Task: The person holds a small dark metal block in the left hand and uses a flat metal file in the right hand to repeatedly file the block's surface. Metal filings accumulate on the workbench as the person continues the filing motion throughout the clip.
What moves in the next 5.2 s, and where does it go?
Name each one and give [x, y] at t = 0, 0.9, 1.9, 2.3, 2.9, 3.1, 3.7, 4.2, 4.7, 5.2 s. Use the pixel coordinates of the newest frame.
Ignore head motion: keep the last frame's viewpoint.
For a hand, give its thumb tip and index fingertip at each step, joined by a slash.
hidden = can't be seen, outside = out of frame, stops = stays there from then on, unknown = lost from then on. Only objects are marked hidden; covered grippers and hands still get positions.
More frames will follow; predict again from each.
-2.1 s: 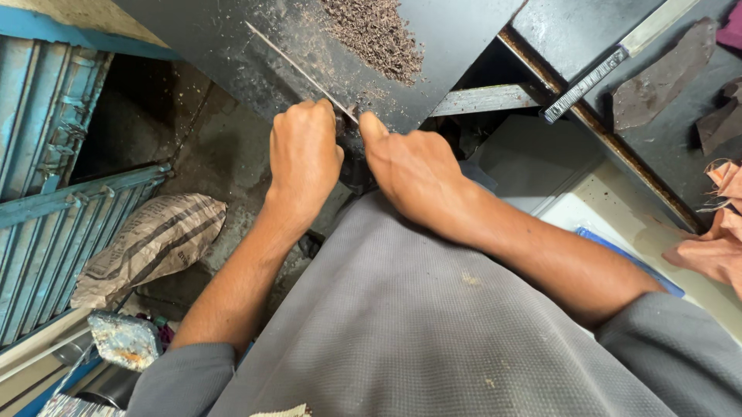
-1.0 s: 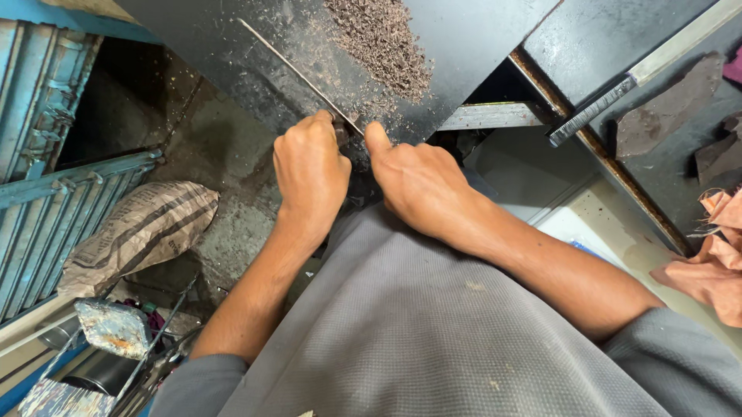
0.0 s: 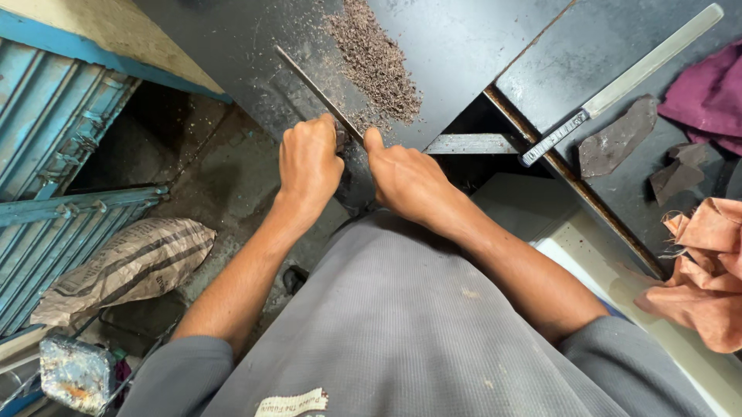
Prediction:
long serrated metal blade: [330, 105] [327, 105] [348, 80] [372, 97] [363, 153] [359, 155] [377, 128] [376, 129] [377, 134] [355, 124]
small dark brown block: [340, 136] [337, 137] [319, 144] [293, 142] [289, 153] [287, 155] [320, 148] stops
left hand: [324, 144]/[328, 137] [324, 144]/[326, 131] [329, 152]/[306, 133] [309, 148]/[290, 140] [287, 157]/[274, 153] [285, 156]/[273, 156] [316, 156]/[307, 145] [312, 157]/[303, 147] [319, 162]/[303, 133] [327, 148]/[314, 137]
right hand: [388, 177]/[382, 152] [385, 181]/[379, 151] [384, 150]/[395, 140] [394, 166]/[408, 130] [410, 188]/[406, 174] [410, 189]/[409, 177] [417, 164]/[417, 153] [417, 171]/[424, 149] [410, 181]/[422, 158] [401, 178]/[416, 167]

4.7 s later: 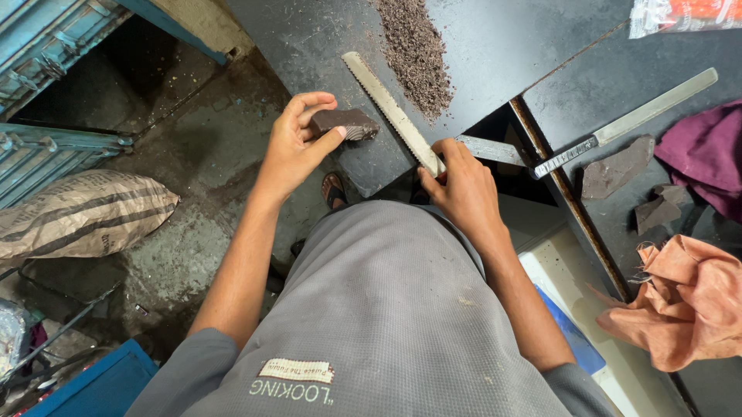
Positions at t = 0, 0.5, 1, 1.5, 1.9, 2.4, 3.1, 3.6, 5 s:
long serrated metal blade: [400, 120] [386, 103] [384, 102] [369, 86] [365, 77] [363, 87] [365, 83] [365, 76] [364, 104]
small dark brown block: [343, 124] [346, 121] [363, 116] [375, 118] [376, 114] [374, 107] [373, 112] [374, 111] [365, 135]
left hand: [341, 132]/[331, 100] [356, 118]/[342, 105] [373, 130]/[351, 114] [356, 125]/[355, 122] [353, 125]/[351, 126] [356, 123]/[353, 122] [357, 126]/[354, 125] [360, 122]/[354, 124] [373, 149]/[363, 139]
right hand: [420, 173]/[436, 154] [416, 166]/[433, 159] [427, 171]/[426, 156] [403, 134]/[411, 131] [401, 128]/[406, 122] [405, 147]/[409, 141] [402, 148]/[405, 139] [405, 142]/[405, 121] [407, 173]/[410, 156]

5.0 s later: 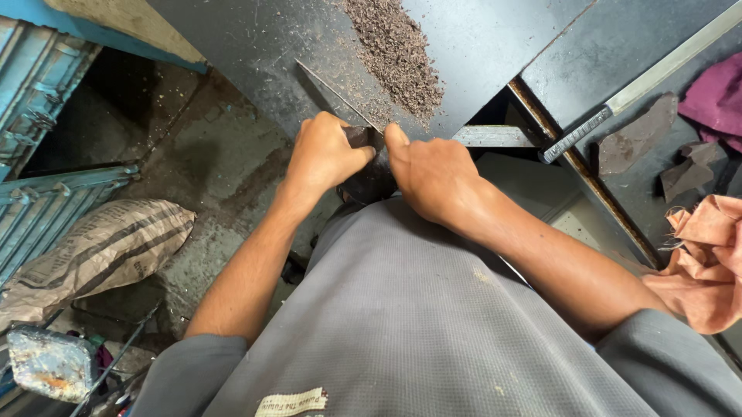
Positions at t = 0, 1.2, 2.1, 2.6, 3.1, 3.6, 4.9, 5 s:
long serrated metal blade: [349, 104] [352, 111] [349, 109] [349, 105] [386, 88] [378, 152] [400, 109] [398, 102]
small dark brown block: [358, 137] [387, 162] [374, 147] [359, 149] [313, 143] [257, 150] [327, 132] [329, 133]
left hand: [370, 149]/[357, 141] [370, 163]/[366, 158] [358, 155]/[355, 159] [360, 155]/[357, 128] [328, 147]/[320, 133] [262, 147]/[267, 139] [318, 123]/[335, 134] [301, 120]/[335, 136]
right hand: [411, 165]/[410, 147] [410, 171]/[409, 152] [401, 169]/[399, 150] [402, 171]/[397, 141] [437, 159]/[434, 126] [437, 180]/[439, 169] [441, 145]/[449, 143] [441, 143]/[449, 138]

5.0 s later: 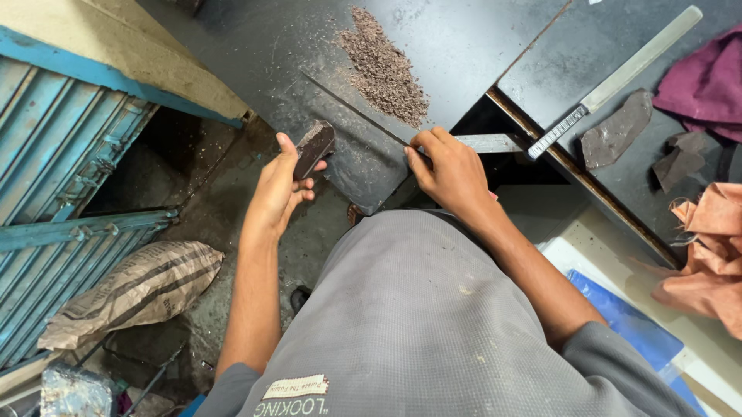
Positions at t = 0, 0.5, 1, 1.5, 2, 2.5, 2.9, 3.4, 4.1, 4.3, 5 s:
long serrated metal blade: [368, 119] [366, 125] [375, 116] [363, 117] [362, 115] [356, 117] [349, 116] [332, 110] [325, 114] [320, 109] [320, 104]
small dark brown block: [312, 149] [319, 141] [339, 139] [334, 142] [330, 138] [328, 141] [329, 142] [332, 130] [339, 132] [339, 133] [337, 138]
left hand: [285, 137]/[319, 153] [306, 151]/[318, 154] [331, 155]/[341, 157] [320, 146]/[315, 136] [325, 147]/[315, 136] [321, 155]/[309, 125] [347, 158]/[323, 133] [342, 138]/[328, 137] [345, 142]/[333, 143] stops
right hand: [408, 152]/[415, 149] [403, 157]/[411, 153] [417, 161]/[417, 143] [404, 169]/[411, 143] [398, 160]/[409, 142] [390, 159]/[405, 152] [390, 159]/[402, 153] [388, 164]/[391, 156] [381, 175]/[384, 167] [376, 172]/[378, 163] [380, 163]/[378, 146]

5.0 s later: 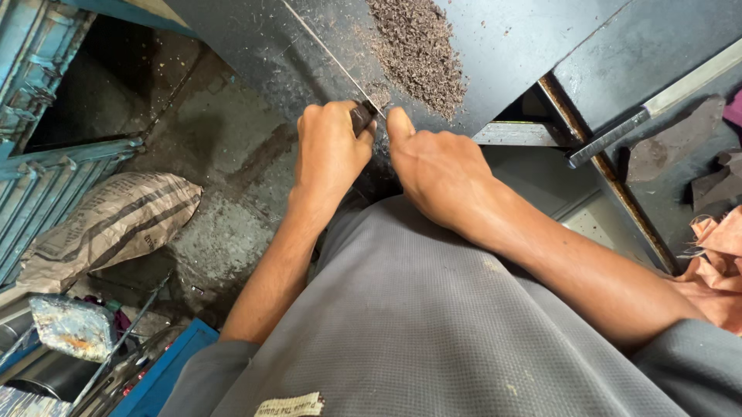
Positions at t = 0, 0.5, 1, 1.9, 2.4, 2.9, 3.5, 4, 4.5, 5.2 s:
long serrated metal blade: [345, 72] [344, 68] [352, 78] [356, 95] [342, 60] [387, 82] [405, 84] [392, 93] [372, 96] [358, 73]
small dark brown block: [362, 116] [365, 120] [368, 123] [362, 124] [363, 114] [340, 112] [345, 117] [356, 126] [366, 120] [359, 106]
left hand: [373, 123]/[362, 125] [376, 132]/[363, 133] [367, 136]/[367, 107] [360, 133]/[363, 108] [356, 126]/[354, 117] [362, 128]/[349, 106] [324, 100]/[347, 98] [367, 132]/[345, 120] [355, 135]/[357, 123] [348, 116]/[354, 99]
right hand: [413, 154]/[413, 133] [410, 138]/[403, 107] [416, 155]/[416, 137] [421, 176]/[417, 149] [393, 130]/[396, 120] [418, 139]/[433, 120] [434, 140]/[450, 127] [435, 149]/[450, 136] [433, 157]/[433, 139] [407, 146]/[413, 137]

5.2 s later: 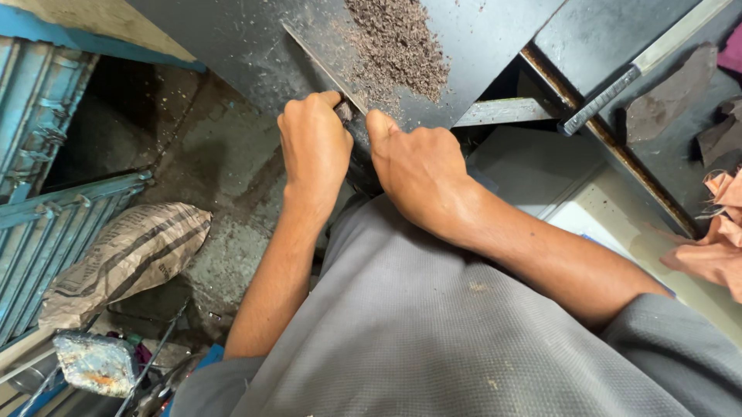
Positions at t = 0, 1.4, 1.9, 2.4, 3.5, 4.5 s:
long serrated metal blade: [336, 81] [344, 57] [347, 61] [342, 72] [376, 107] [347, 71]
small dark brown block: [342, 112] [347, 113] [353, 110] [352, 101] stops
left hand: [332, 122]/[337, 106] [342, 127]/[349, 116] [347, 125]/[350, 119] [353, 118]/[350, 118] [349, 118]/[347, 118] [347, 116]/[348, 109]
right hand: [392, 146]/[397, 136] [402, 134]/[401, 115] [407, 134]/[408, 113] [404, 139]/[404, 125] [435, 176]/[433, 157] [409, 148]/[406, 128]

